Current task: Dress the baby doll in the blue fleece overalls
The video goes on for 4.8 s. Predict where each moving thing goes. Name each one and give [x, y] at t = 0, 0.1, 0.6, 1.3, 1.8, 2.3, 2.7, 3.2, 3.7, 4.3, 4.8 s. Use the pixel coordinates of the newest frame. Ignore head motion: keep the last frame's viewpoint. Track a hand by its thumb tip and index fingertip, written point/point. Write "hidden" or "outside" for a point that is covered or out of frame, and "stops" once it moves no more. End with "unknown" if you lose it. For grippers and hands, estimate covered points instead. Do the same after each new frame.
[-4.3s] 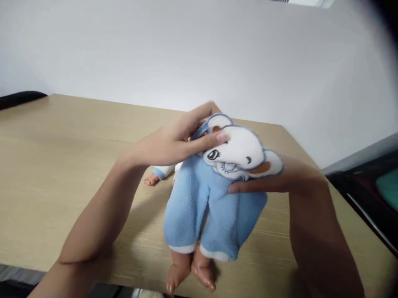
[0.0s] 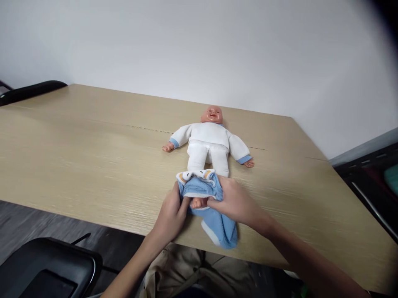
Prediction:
blue fleece overalls: [206, 200] [206, 194] [211, 184] [221, 185] [226, 187] [226, 183] [225, 185] [225, 179] [226, 175] [225, 175] [221, 196]
left hand: [189, 191]/[190, 188] [188, 186]/[189, 181] [192, 185]/[193, 169] [229, 178]/[227, 169] [230, 190]/[224, 186] [229, 185]/[229, 185] [227, 187]/[230, 188] [208, 198]/[221, 193] [220, 190]/[219, 190] [233, 181]/[229, 179] [220, 191]/[226, 181]
right hand: [202, 198]/[204, 191] [206, 193]/[207, 191] [222, 180]/[218, 163] [233, 176]/[227, 164] [241, 172]/[230, 167] [245, 173]/[235, 175] [242, 184]/[228, 182] [243, 174]/[230, 176] [244, 184]/[225, 177] [237, 170]/[233, 171] [228, 205]/[229, 203]

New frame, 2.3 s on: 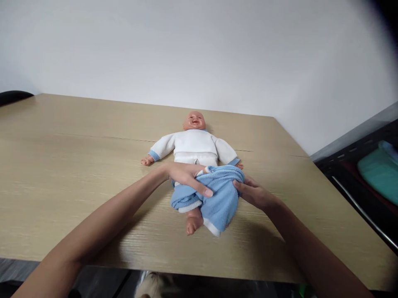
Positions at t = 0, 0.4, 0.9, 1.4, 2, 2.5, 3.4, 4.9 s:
blue fleece overalls: [212, 195] [210, 198] [211, 191] [211, 187] [211, 186] [209, 209] [211, 213] [196, 192]
left hand: [214, 199]/[215, 197] [212, 201]/[216, 200] [190, 219]/[206, 208] [203, 207]/[204, 205] [218, 194]/[215, 190] [207, 203]/[213, 191] [209, 211]/[217, 188] [179, 192]/[179, 185]
right hand: [231, 182]/[222, 183] [228, 195]/[215, 192] [229, 183]/[217, 185] [230, 195]/[212, 188] [222, 179]/[220, 179] [216, 219]/[218, 215] [221, 224]/[221, 212] unknown

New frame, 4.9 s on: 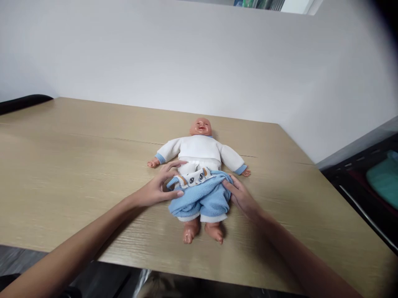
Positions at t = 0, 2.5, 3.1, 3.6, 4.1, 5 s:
blue fleece overalls: [201, 195] [197, 192] [199, 187] stops
baby doll: [200, 167] [199, 178] [199, 175] [199, 172] [198, 175] [198, 176]
left hand: [185, 193]/[185, 187] [175, 170]/[176, 167] [175, 173]/[182, 168] [173, 167]/[184, 163] [178, 159]/[181, 161] [181, 159]/[181, 160]

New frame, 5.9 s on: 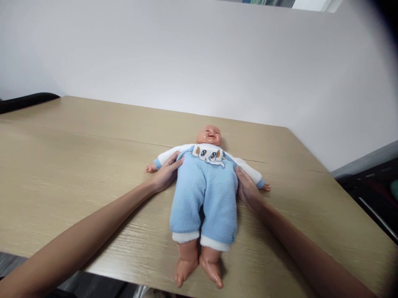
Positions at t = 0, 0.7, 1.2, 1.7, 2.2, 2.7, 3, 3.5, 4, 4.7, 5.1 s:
blue fleece overalls: [205, 192] [204, 194] [204, 194] [203, 192] [201, 191] [198, 187] [198, 190] [197, 190] [198, 190] stops
left hand: [186, 159]/[187, 159] [183, 159]/[182, 160] [183, 157]/[182, 160] [180, 154]/[180, 157] [177, 154]/[176, 157] [178, 161]/[177, 160] [169, 159]/[171, 156] [169, 146]/[168, 152] [180, 143]/[178, 147] [194, 139]/[196, 137] [195, 145]/[194, 145]
right hand: [235, 166]/[229, 165] [233, 170]/[230, 168] [230, 169]/[229, 168] [218, 146]/[217, 147] [177, 152]/[170, 151] [186, 141]/[177, 136] [188, 145]/[175, 143] [182, 148]/[184, 152] [186, 144]/[187, 147] [195, 140]/[198, 144] [203, 147]/[207, 152]

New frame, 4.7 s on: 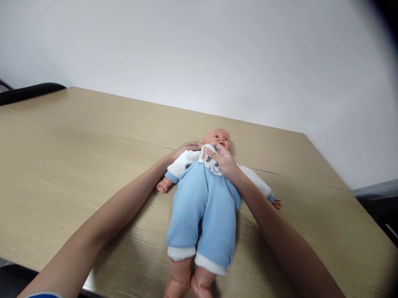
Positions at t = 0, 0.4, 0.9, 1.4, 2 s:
left hand: [202, 144]/[204, 141] [204, 151]/[202, 151] [194, 171]/[194, 169] [185, 175]/[189, 168] [230, 165]/[233, 159]
right hand: [204, 148]/[207, 151] [213, 156]/[216, 161] [213, 158]/[215, 161] [212, 158]/[213, 160] [255, 200]/[259, 183]

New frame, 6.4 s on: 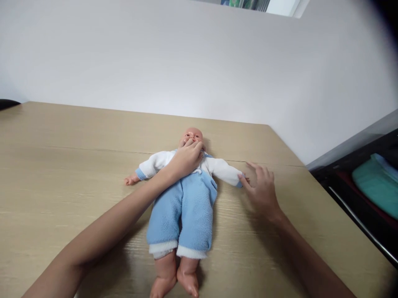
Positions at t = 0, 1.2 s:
left hand: [201, 152]/[203, 152] [211, 166]/[218, 165]
right hand: [239, 174]/[245, 164] [232, 177]/[233, 171]

